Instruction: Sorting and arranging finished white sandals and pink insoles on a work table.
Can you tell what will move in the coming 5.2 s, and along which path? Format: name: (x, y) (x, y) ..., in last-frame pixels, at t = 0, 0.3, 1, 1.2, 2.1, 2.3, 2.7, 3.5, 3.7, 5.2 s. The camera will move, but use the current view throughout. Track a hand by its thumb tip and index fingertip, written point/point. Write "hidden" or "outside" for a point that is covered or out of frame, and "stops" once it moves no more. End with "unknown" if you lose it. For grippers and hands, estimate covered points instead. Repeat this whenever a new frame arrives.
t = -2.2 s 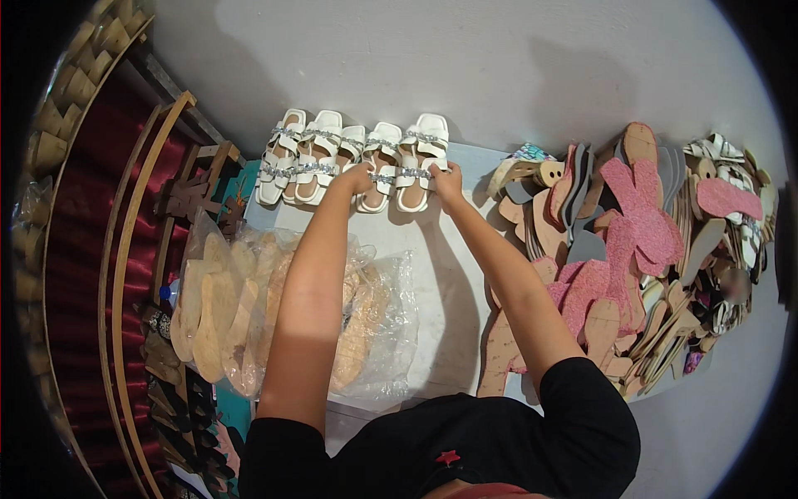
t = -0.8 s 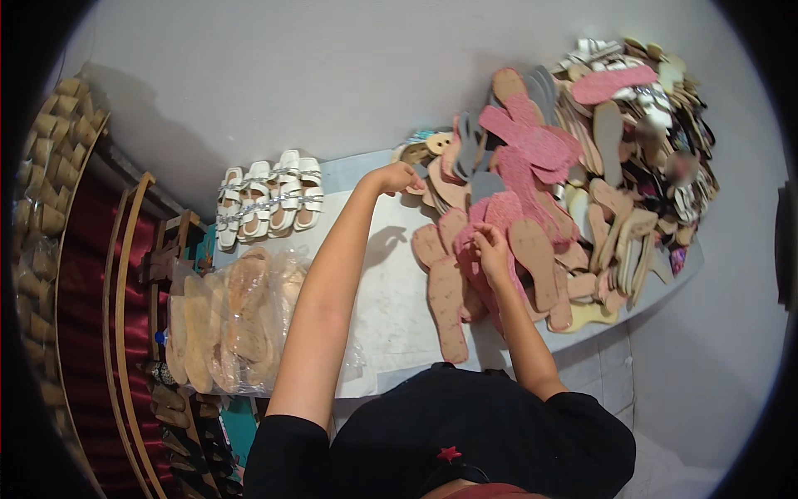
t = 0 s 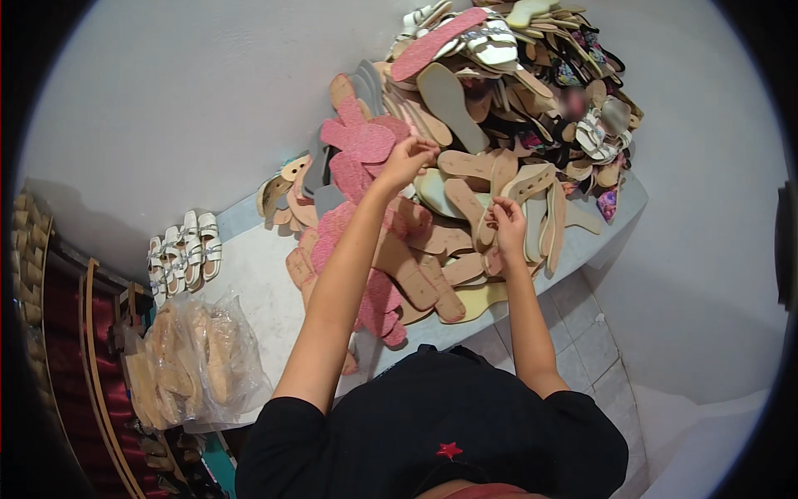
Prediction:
wooden wedge sole with holes: (524, 187) (524, 187) (521, 188) (533, 182) (302, 293) (283, 311) (268, 338) (276, 349) stops
left hand: (432, 153)/(436, 146) (434, 103)/(434, 89) (404, 148)/(395, 134) (390, 199)/(386, 188) (288, 298)/(266, 274) (293, 320)/(272, 302) (292, 339)/(281, 322) (364, 281)/(362, 262) (397, 243)/(395, 228) (472, 183)/(470, 174)
right hand: (497, 206)/(495, 201) (545, 208)/(543, 203) (491, 209)/(521, 204) (515, 187)/(522, 193) (324, 353)/(325, 302) (306, 368)/(307, 327) (302, 383)/(300, 355) (418, 275)/(416, 270) (468, 250)/(465, 244) (542, 106)/(556, 100)

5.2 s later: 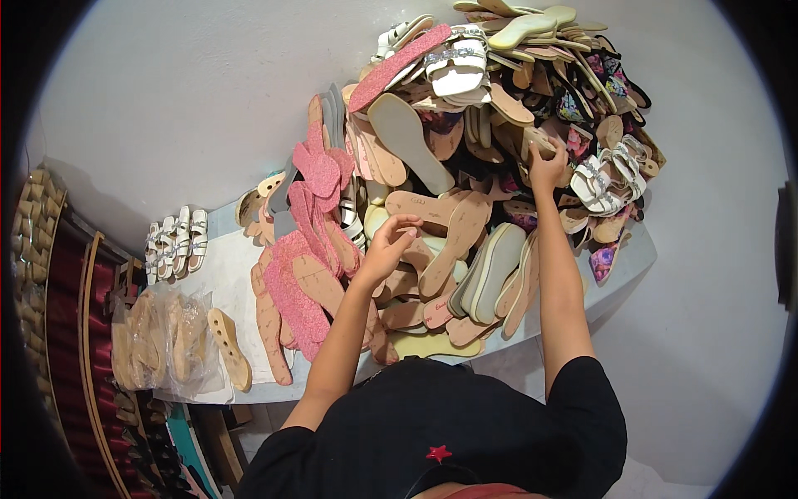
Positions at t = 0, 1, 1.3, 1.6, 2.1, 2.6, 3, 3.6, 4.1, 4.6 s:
wooden wedge sole with holes: (229, 348) (229, 348) (229, 348) (229, 348) (229, 345) (244, 360) (247, 361) (243, 353) (235, 342) (232, 342)
wooden wedge sole: (541, 143) (441, 273) (297, 318) (229, 336) (215, 306) (221, 324) (216, 329) (239, 321) (233, 304) (227, 309)
left hand: (414, 232)/(417, 220) (410, 292)/(404, 241) (313, 324)/(271, 267) (227, 334)/(205, 313) (248, 374)/(231, 365) (258, 370)/(231, 358) (263, 370)/(229, 357) (259, 372)/(225, 354) (229, 358)/(222, 337) (224, 360)/(219, 342)
right hand: (532, 143)/(552, 138) (443, 271)/(489, 217) (313, 309)/(335, 266) (240, 356)/(243, 315) (231, 322)/(211, 323) (236, 334)/(222, 341) (233, 340)/(214, 342) (240, 320)/(244, 320) (243, 294)/(237, 295) (242, 296)/(231, 301)

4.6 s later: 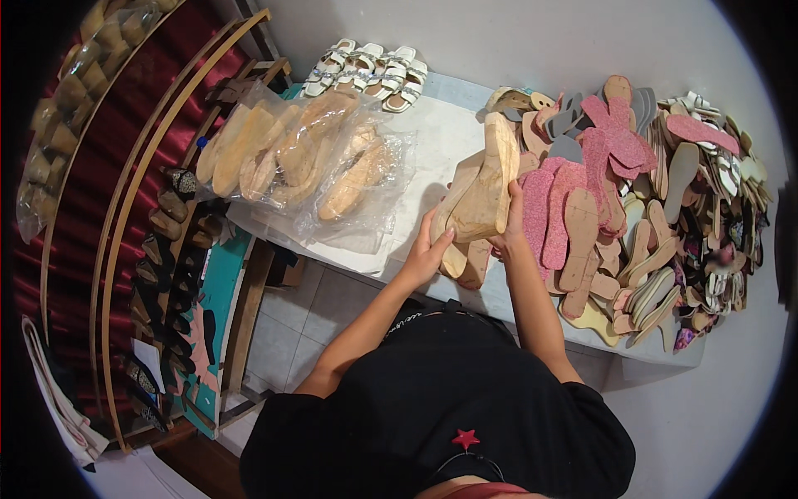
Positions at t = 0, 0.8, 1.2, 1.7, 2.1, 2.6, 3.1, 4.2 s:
wooden wedge sole with holes: (456, 215) (457, 232) (463, 231) (471, 237) (437, 221) (410, 160) (374, 168) (333, 166)
wooden wedge sole: (489, 181) (472, 186) (477, 185) (467, 188) (428, 181) (426, 124) (392, 136) (363, 117)
clear plastic bag of wooden soles: (358, 178) (365, 174) (369, 159) (365, 146) (357, 130) (349, 158) (352, 157) (350, 145)
left hand: (452, 231)/(444, 206) (337, 190)/(332, 183) (345, 160)/(341, 159) (362, 139)/(351, 134) (368, 145)/(364, 133) (342, 198)/(338, 185) (361, 212)/(351, 202) (401, 154)/(371, 120)
right hand: (514, 181)/(484, 175) (491, 179)/(467, 183) (497, 176)/(472, 180) (492, 168)/(466, 181) (441, 134)/(402, 161) (415, 120)/(384, 120) (409, 137)/(375, 136) (342, 129)/(337, 132)

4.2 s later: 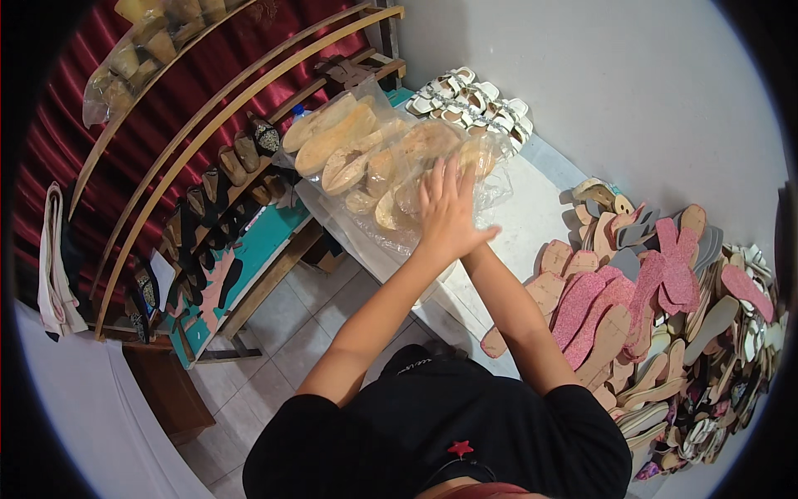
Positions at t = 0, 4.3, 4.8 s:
left hand: (486, 216)/(472, 174) (507, 202)/(505, 197) (506, 202)/(505, 198)

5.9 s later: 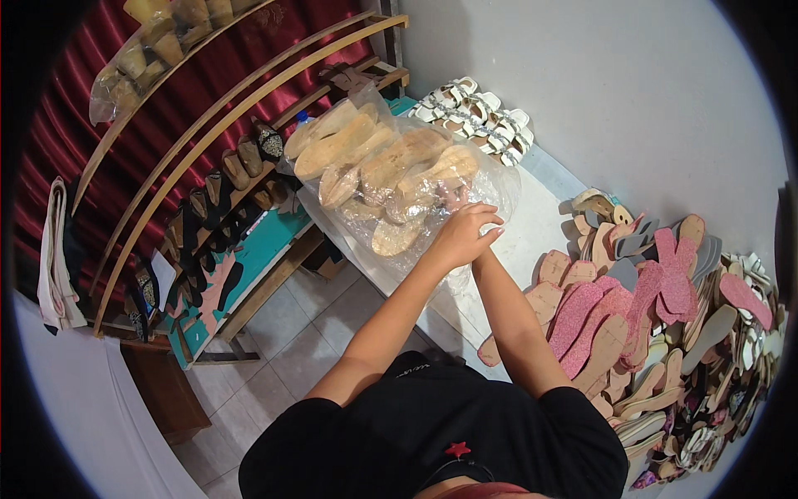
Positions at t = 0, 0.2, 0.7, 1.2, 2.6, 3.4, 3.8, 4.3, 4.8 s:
pink insole: (746, 299) (746, 299) (746, 299) (746, 299) (746, 299) (746, 299) (746, 300) (742, 299) (672, 319)
left hand: (497, 231)/(499, 223) (498, 234)/(500, 225) (479, 226)/(479, 215) (437, 232)/(438, 216) (439, 304)/(445, 288) (643, 318)/(654, 307) (720, 308)/(727, 295) (729, 297)/(724, 292) (669, 283)/(667, 278)
right hand: (456, 188)/(464, 189) (462, 180)/(464, 181) (476, 196)/(474, 187) (490, 202)/(511, 185) (500, 255)/(517, 237) (722, 366)/(731, 369) (745, 344)/(742, 361) (750, 349)/(747, 355) (743, 386)/(745, 382)

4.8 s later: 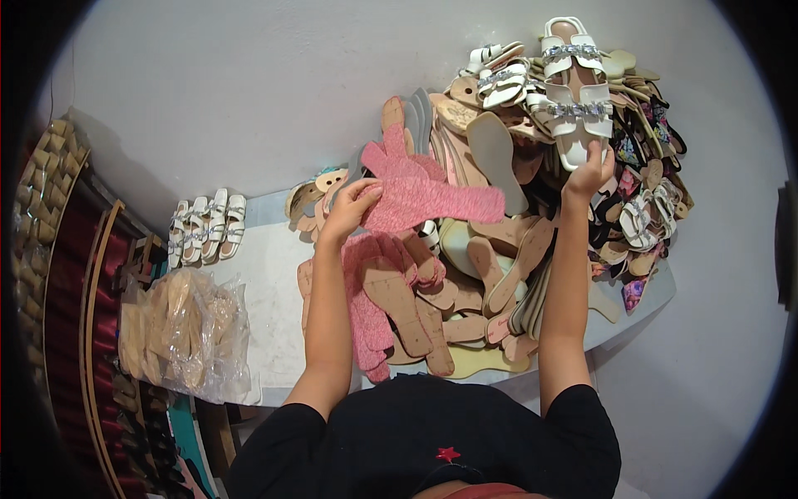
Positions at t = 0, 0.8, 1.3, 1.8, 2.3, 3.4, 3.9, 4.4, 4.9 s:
pink insole: (430, 202) (439, 236) stops
pair of white sandals: (576, 95) (347, 274) (270, 266) (260, 211) (265, 219) (253, 223) stops
pair of white sandals: (505, 85) (505, 85) (505, 85) (505, 85) (505, 85) (505, 85) (505, 85) (506, 81) (485, 98)
left hand: (378, 189)/(380, 185) (251, 259)/(262, 220) (229, 221)/(225, 203) (232, 197)/(232, 203) (251, 242)/(251, 235) (318, 168)/(323, 156) (478, 120)/(475, 115) (496, 91)/(512, 97) (465, 114)/(478, 114)
right hand: (594, 141)/(595, 135) (429, 264)/(417, 253) (324, 269)/(315, 267) (267, 219)/(275, 215) (268, 236)/(278, 223) (378, 183)/(378, 175) (528, 187)/(526, 180) (542, 195)/(539, 191) (538, 187)/(538, 179)

